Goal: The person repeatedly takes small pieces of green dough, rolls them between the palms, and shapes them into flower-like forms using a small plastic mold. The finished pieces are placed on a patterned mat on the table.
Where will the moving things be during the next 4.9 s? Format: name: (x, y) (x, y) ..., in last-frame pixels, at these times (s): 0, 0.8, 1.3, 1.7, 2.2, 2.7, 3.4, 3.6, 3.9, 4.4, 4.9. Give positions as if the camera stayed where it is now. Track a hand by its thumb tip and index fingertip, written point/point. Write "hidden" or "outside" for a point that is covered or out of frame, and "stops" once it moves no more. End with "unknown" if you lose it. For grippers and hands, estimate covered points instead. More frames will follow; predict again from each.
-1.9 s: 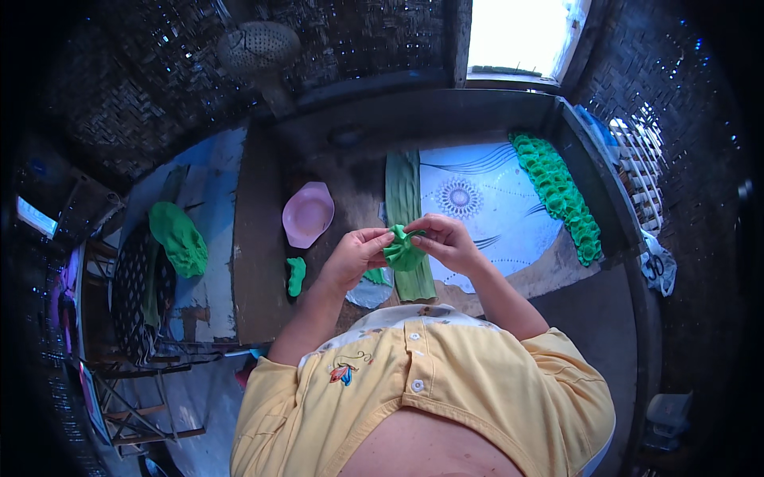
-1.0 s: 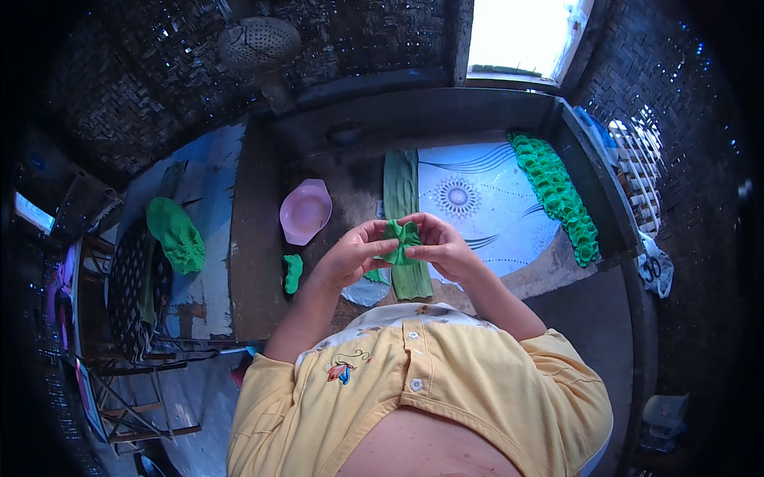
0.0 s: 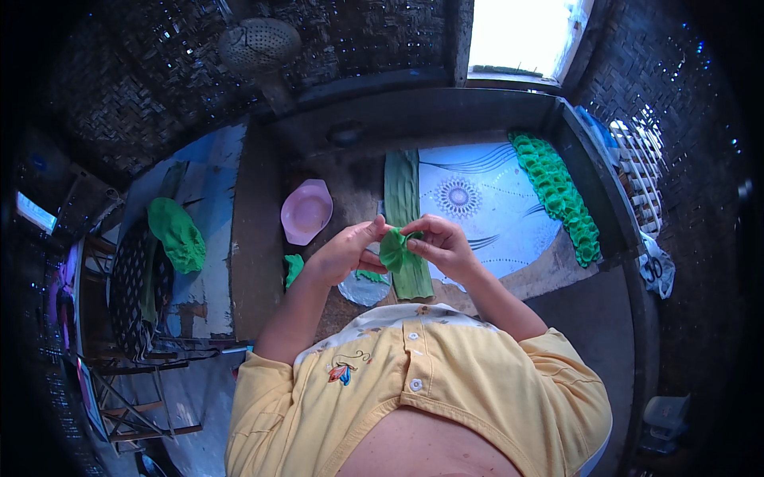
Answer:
large green dough flower: (399, 249) (400, 249) (402, 241) (402, 241) (400, 239) (400, 233) (399, 228) (400, 229) (404, 227) (402, 235) (402, 239)
left hand: (375, 217)/(395, 234) (382, 223)/(396, 236) (359, 212)/(392, 230) (360, 212)/(394, 227) (359, 214)/(394, 227) (356, 212)/(396, 222) (391, 240)/(391, 223) (391, 242)/(392, 225) (395, 243)/(394, 225) (376, 224)/(394, 225) (364, 219)/(390, 231)
right hand: (410, 244)/(404, 234) (405, 243)/(396, 215) (408, 226)/(402, 213) (413, 229)/(406, 222) (419, 226)/(409, 213) (418, 219)/(399, 223) (413, 241)/(414, 200) (413, 240)/(412, 200) (409, 246)/(408, 202) (420, 215)/(409, 217) (416, 225)/(410, 228)

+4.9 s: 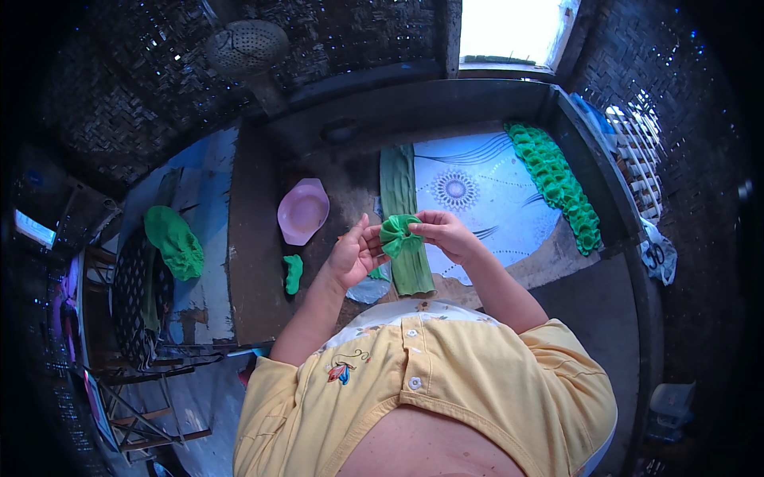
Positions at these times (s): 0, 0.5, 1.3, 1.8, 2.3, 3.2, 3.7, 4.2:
large green dough flower: (400, 235) (439, 214) (466, 214) stops
round clear plastic sheet: (369, 290) (369, 290) (369, 290) (356, 265) (365, 242) (394, 253) (389, 242) (389, 183)
small green dough scrap: (373, 269) (373, 269) (373, 269) (369, 255) (393, 253) (410, 258) hidden hidden
left hand: (361, 217)/(388, 227) (351, 220)/(370, 225) (314, 254)/(326, 254) (349, 263)/(340, 262) (354, 232)/(346, 231) (402, 305)/(411, 296) (401, 307)/(410, 305) (395, 307)/(407, 302)
right hand: (414, 220)/(407, 224) (437, 209)/(437, 206) (480, 203)/(487, 203) (375, 258)/(381, 244) (389, 244)/(387, 240) (412, 263)/(416, 244) (405, 244)/(412, 227) (398, 182)/(410, 168)

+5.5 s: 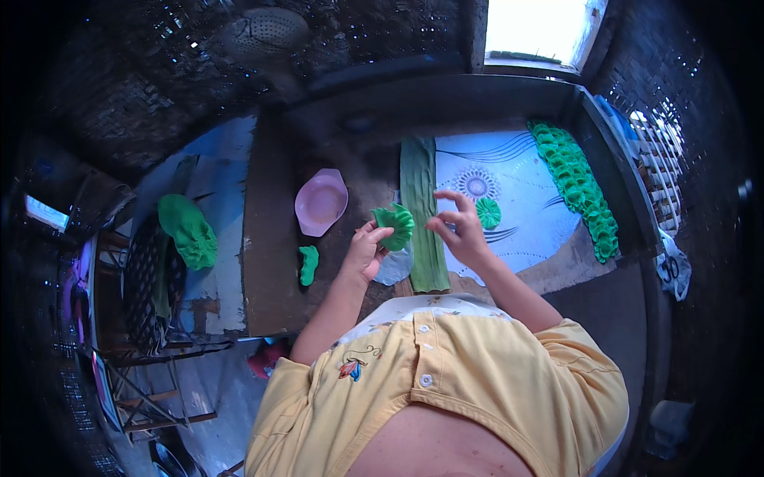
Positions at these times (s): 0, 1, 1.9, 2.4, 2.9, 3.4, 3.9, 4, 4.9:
small green dough flower: (395, 225) (410, 221) (418, 256) (409, 247) (409, 241) (400, 231) (377, 229) (370, 228) (358, 221)
left hand: (391, 230)/(388, 220) (404, 229)/(401, 218) (394, 218)/(414, 242) (385, 220)/(409, 233) (380, 218)/(405, 228) (398, 231)/(396, 224) (389, 230)/(375, 218) (378, 224)/(365, 217) (352, 217)/(348, 210)
right hand: (429, 229)/(427, 219) (409, 257)/(410, 219) (417, 222)/(418, 205) (424, 223)/(419, 227) (422, 225)/(419, 224) (419, 239)/(415, 237) (421, 226)/(419, 225) (412, 228)/(410, 230) (413, 217)/(406, 207)

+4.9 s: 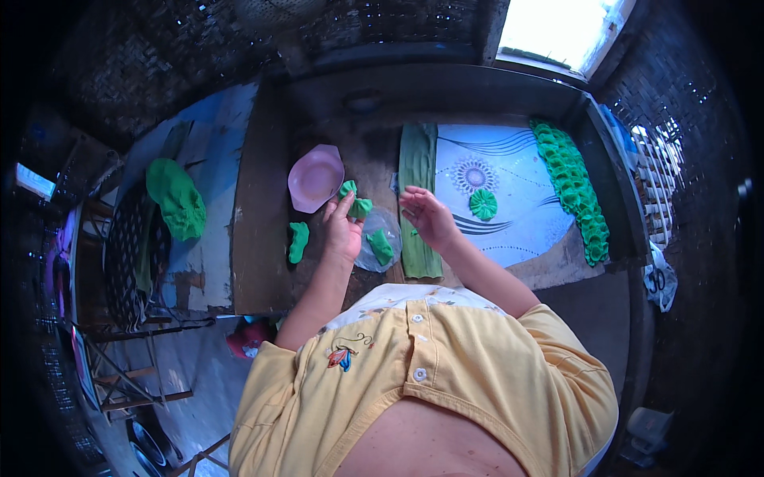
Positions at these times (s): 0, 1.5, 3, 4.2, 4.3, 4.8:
small green dough flower: (355, 199) (363, 201) (378, 202) (393, 221) (392, 221) (384, 203)
left hand: (349, 194)/(346, 187) (345, 193)/(353, 189) (381, 207)/(370, 194) (394, 222)/(377, 200) (390, 219)/(377, 201) (347, 200)/(365, 196)
right hand: (411, 201)/(405, 190) (388, 229)/(390, 217) (393, 208)/(387, 197) (400, 214)/(387, 183) (402, 212)/(388, 180) (380, 227)/(385, 199)

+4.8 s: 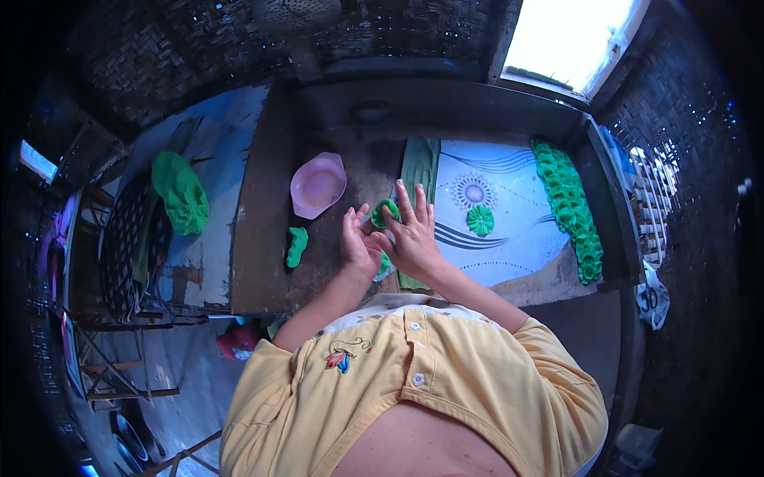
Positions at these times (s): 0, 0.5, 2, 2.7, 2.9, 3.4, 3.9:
large green dough flower: (480, 221) (480, 221) (378, 239) (376, 239) (370, 236) (370, 235) (380, 237)
small green dough flower: (384, 213) (447, 200) (396, 198) (374, 230) (370, 229) (369, 229) (378, 228)
left hand: (348, 208)/(366, 205) (360, 210)/(380, 214) (359, 196)/(385, 184) (346, 182)/(373, 166) (343, 180)/(370, 161) (329, 180)/(351, 157) (354, 210)/(387, 173)
right hand: (380, 236)/(386, 209) (450, 210)/(445, 205) (398, 233)/(391, 204) (403, 253)/(378, 239) (405, 256)/(373, 238) (401, 241)/(383, 219) (385, 241)/(379, 210)

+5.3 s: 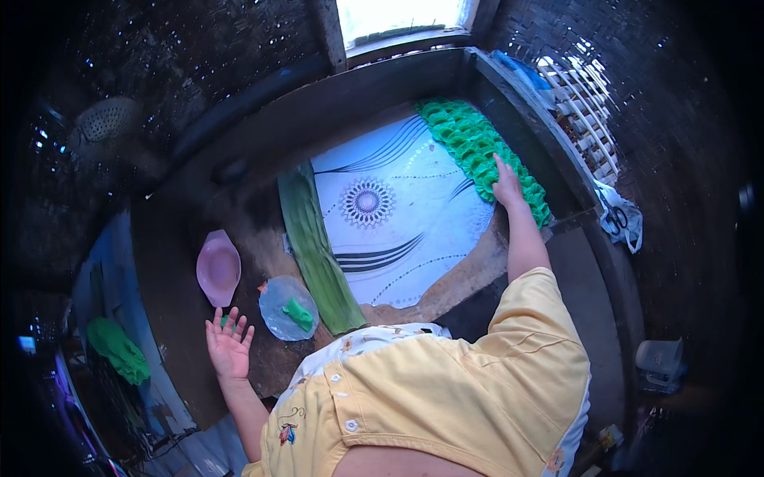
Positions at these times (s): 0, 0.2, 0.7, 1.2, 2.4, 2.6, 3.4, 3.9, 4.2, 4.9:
small green dough scrap: (298, 314) (298, 314) (298, 314) (298, 314) (266, 298) (271, 310) (244, 334) (229, 348) (222, 348) (180, 304)
elongated green dough lump: (227, 322) (227, 322) (227, 322) (227, 322) (274, 311) (277, 314) (222, 344) stops
left hand: (206, 322)/(220, 308) (203, 337)/(216, 323) (273, 365)/(275, 354) (245, 363)/(242, 355) (290, 310)/(281, 294) (290, 309)/(287, 296) (242, 322)/(219, 312) (224, 336)/(256, 340) (216, 337)/(244, 330) (174, 315)/(178, 270)
right hand: (499, 183)/(495, 154) (503, 181)/(497, 152) (351, 318)/(342, 316) (327, 353)/(324, 348) (265, 291)/(270, 282) (265, 288)/(282, 283) (233, 271)/(236, 303) (239, 296)/(231, 272) (214, 262)/(224, 256) (210, 321)/(182, 300)

